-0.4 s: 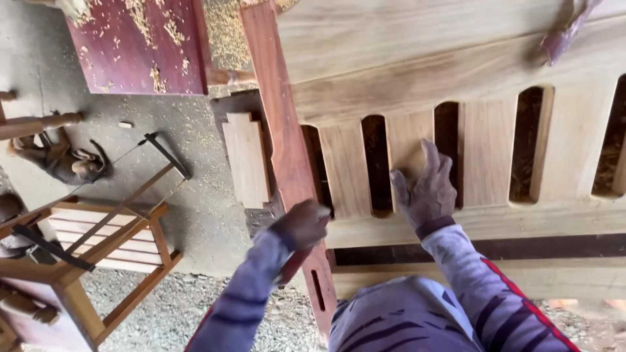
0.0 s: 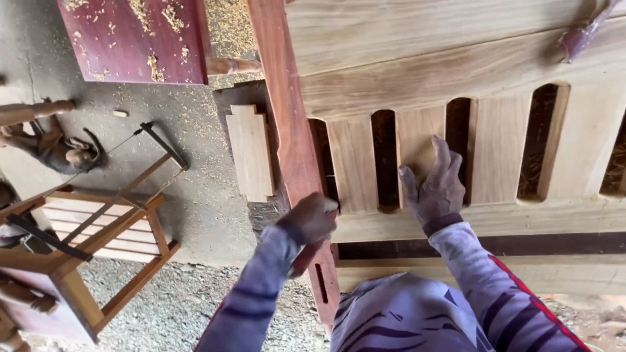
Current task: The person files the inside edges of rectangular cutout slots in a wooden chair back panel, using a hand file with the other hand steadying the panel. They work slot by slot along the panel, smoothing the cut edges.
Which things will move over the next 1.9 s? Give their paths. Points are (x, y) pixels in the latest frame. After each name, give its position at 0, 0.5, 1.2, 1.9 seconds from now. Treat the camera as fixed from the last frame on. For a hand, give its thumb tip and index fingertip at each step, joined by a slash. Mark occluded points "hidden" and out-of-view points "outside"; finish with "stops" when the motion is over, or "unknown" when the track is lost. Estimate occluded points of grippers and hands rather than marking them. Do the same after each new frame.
left hand: (334, 220)/(329, 223) (329, 221)/(328, 218) (318, 232)/(315, 229) (329, 227)/(327, 222)

